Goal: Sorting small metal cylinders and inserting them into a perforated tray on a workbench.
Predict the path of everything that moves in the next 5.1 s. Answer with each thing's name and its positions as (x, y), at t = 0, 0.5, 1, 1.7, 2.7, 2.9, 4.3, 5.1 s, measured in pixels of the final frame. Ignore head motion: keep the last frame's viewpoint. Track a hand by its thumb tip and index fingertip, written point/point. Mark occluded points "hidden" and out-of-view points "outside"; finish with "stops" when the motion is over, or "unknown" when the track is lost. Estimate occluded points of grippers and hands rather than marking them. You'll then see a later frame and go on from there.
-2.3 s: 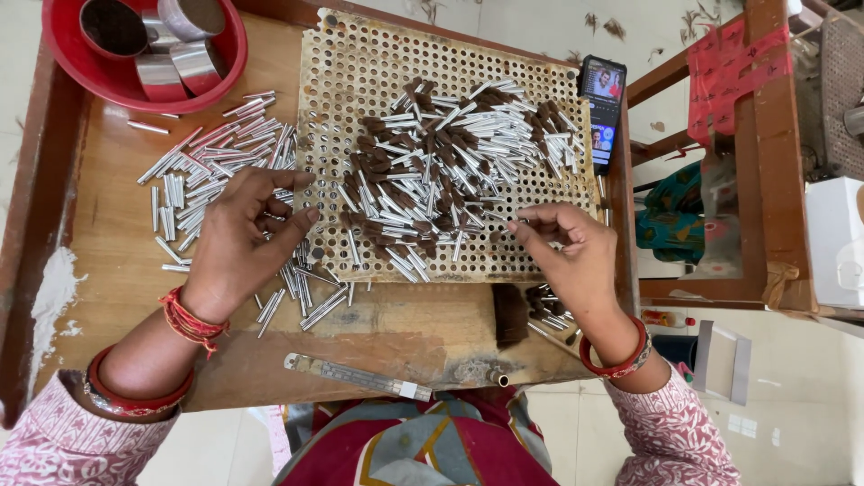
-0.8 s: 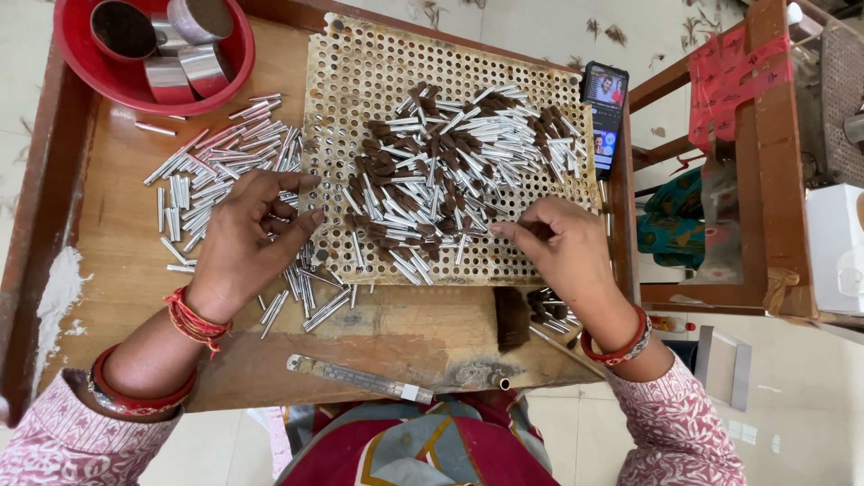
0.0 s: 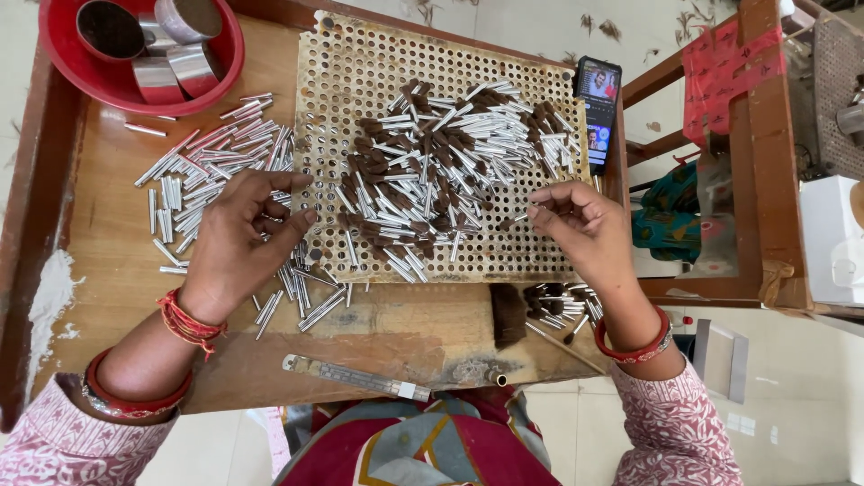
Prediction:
silver ferrule with brown bristles: hidden hidden hidden hidden (522, 189) (519, 213) hidden hidden
right hand: (536, 214)/(534, 200) (511, 225)/(531, 223) (485, 216)/(485, 202) (522, 209)/(531, 190) (528, 208)/(532, 197) (540, 208)/(538, 197) (545, 213)/(545, 202) (508, 207)/(526, 197)

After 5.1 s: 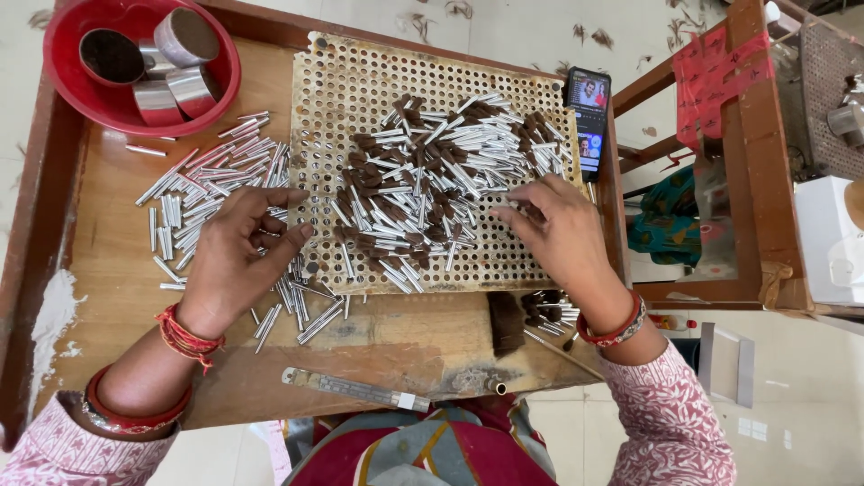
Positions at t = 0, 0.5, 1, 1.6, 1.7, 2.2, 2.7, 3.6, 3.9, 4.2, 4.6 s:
right hand: (499, 213)/(517, 203) (514, 210)/(514, 188) (532, 210)/(528, 196) (526, 214)/(532, 202) (519, 217)/(531, 214) (501, 203)/(505, 195) (533, 206)/(532, 198) (490, 207)/(497, 196) (482, 207)/(488, 194) (511, 207)/(510, 194) (530, 197)/(529, 182)

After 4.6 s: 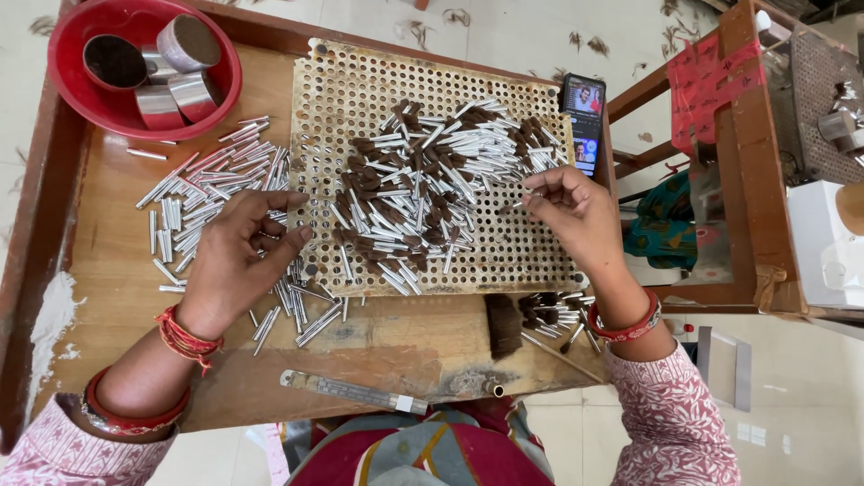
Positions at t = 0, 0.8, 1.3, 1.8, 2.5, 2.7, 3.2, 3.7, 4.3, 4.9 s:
silver ferrule with brown bristles: hidden hidden hidden (514, 192) (514, 210) (514, 229) (520, 218) hidden hidden hidden
silver ferrule with brown bristles: hidden hidden hidden hidden hidden hidden hidden (511, 196) (514, 219) (504, 233)
right hand: (528, 201)/(528, 186) (490, 188)/(501, 186) (491, 195)/(496, 189) (534, 190)/(533, 182) (514, 193)/(534, 201) (507, 192)/(533, 198) (530, 230)/(534, 220) (525, 189)/(525, 174) (506, 198)/(531, 202) (523, 251)/(526, 242)

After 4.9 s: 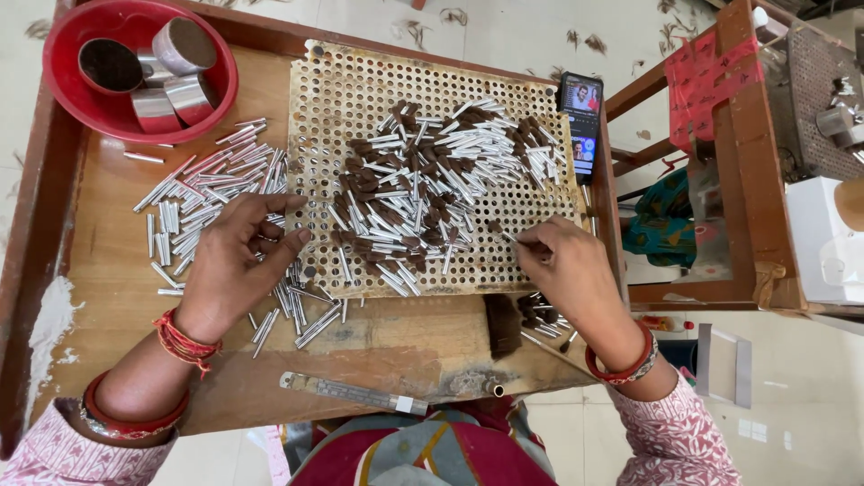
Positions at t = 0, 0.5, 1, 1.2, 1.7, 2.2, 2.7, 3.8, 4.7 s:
right hand: (521, 250)/(525, 241) (528, 190)/(527, 180) (516, 190)/(523, 186) (503, 194)/(530, 199) (481, 196)/(492, 181) (527, 187)/(527, 179) (517, 180)/(522, 168) (506, 202)/(509, 191) (521, 196)/(524, 178)

